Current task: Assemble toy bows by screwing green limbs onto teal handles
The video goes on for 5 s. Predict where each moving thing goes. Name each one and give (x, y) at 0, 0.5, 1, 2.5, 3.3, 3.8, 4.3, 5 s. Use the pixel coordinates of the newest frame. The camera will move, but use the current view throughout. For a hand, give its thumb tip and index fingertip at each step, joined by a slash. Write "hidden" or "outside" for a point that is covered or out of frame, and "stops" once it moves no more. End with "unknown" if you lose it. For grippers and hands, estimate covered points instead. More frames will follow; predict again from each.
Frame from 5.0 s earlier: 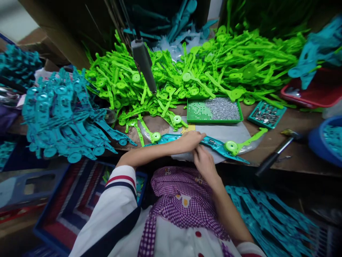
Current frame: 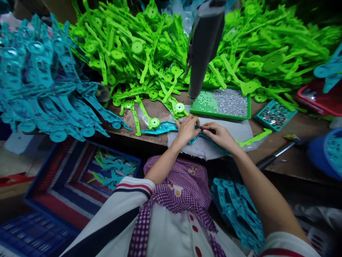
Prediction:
teal bow handle cover: hidden hidden hidden hidden hidden hidden outside (293, 102)
left hand: (199, 129)/(198, 127) (200, 131)/(201, 127) (199, 129)/(210, 126) (200, 131)/(206, 131) (197, 150)/(205, 130) (197, 149)/(203, 130) (197, 149)/(203, 130) (200, 145)/(204, 130)
right hand: (202, 131)/(199, 129) (202, 130)/(200, 129) (241, 113)/(236, 110) (207, 137)/(206, 132) unknown

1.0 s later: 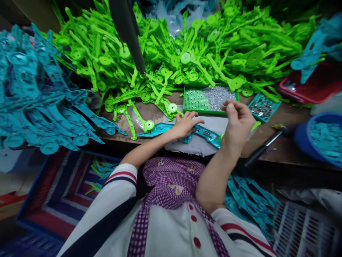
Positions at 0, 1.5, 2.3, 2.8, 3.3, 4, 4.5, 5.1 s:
teal bow handle cover: hidden hidden hidden hidden outside (276, 95) (197, 92) (200, 100)
left hand: (194, 128)/(204, 125) (195, 130)/(201, 129) (194, 149)/(199, 128) (194, 148)/(198, 128) (194, 148)/(198, 129) (197, 144)/(199, 129) (194, 143)/(199, 136) (198, 143)/(196, 137)
right hand: (230, 109)/(226, 106) (202, 135)/(201, 131) unknown

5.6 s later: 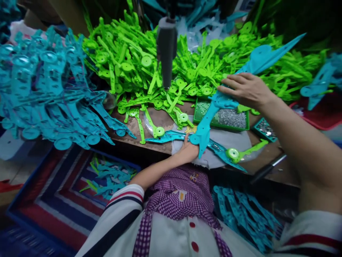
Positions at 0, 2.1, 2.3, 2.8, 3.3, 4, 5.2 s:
teal bow handle cover: (218, 102) (196, 138) (198, 139) (198, 140) (198, 142) stops
left hand: (202, 151)/(202, 151) (211, 156)/(205, 146) (213, 156)/(206, 146) (214, 157)/(206, 146) (207, 156)/(205, 146) (195, 152)/(201, 142) (188, 144)/(189, 138)
right hand: (228, 94)/(219, 90) (205, 141)/(202, 131) (205, 142)/(205, 134) (205, 144)/(208, 137) (205, 146)/(207, 141) (205, 147)/(206, 139) (195, 103)/(203, 81)

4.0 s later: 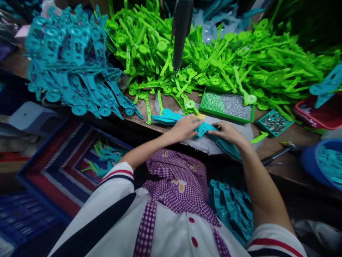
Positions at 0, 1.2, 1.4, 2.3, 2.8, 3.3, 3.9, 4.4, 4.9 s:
grey electric screwdriver: (181, 30) (181, 30) (214, 60) (234, 71) (236, 71) (250, 79) (220, 92) (264, 62) (252, 73)
left hand: (197, 135)/(204, 126) (190, 129)/(192, 124) stops
right hand: (207, 132)/(209, 127) (203, 84)/(214, 65) (202, 61)/(204, 55) (232, 71)/(222, 80) (233, 72)/(223, 80) (251, 85)/(229, 90) (215, 98)/(206, 103) (255, 72)/(236, 80) (250, 73)/(237, 82)

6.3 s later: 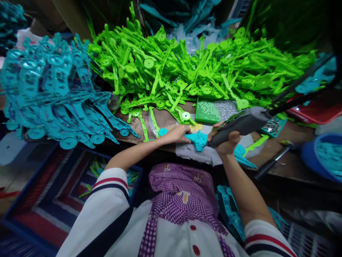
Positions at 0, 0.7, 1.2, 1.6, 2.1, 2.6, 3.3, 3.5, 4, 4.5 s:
grey electric screwdriver: (243, 132) (231, 137) (256, 99) (228, 76) (209, 84) (205, 68) stops
small teal plastic piece: hidden hidden hidden hidden hidden outside (219, 138) (216, 139) hidden hidden
left hand: (190, 142)/(190, 135) (191, 143)/(189, 138) (209, 134)/(212, 112) (208, 114)/(203, 105) (191, 120)/(183, 111) (178, 130)/(170, 122) (211, 146)/(211, 136) stops

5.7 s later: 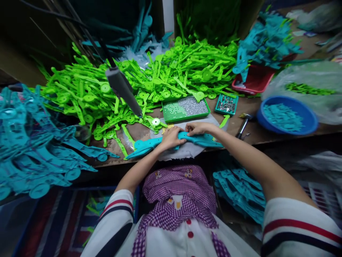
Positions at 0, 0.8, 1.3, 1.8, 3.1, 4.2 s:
teal bow handle cover: (178, 137) (176, 141) (175, 142) (172, 143) (172, 143) hidden
left hand: (186, 140)/(185, 131) (212, 136)/(208, 135) (212, 139)/(209, 138) (211, 141)/(206, 142) (210, 142)/(204, 141) unknown
right hand: (187, 136)/(187, 133) (223, 135)/(224, 137) (217, 136)/(222, 140) (218, 133)/(219, 138) (214, 146)/(216, 154) (188, 94)/(190, 79)

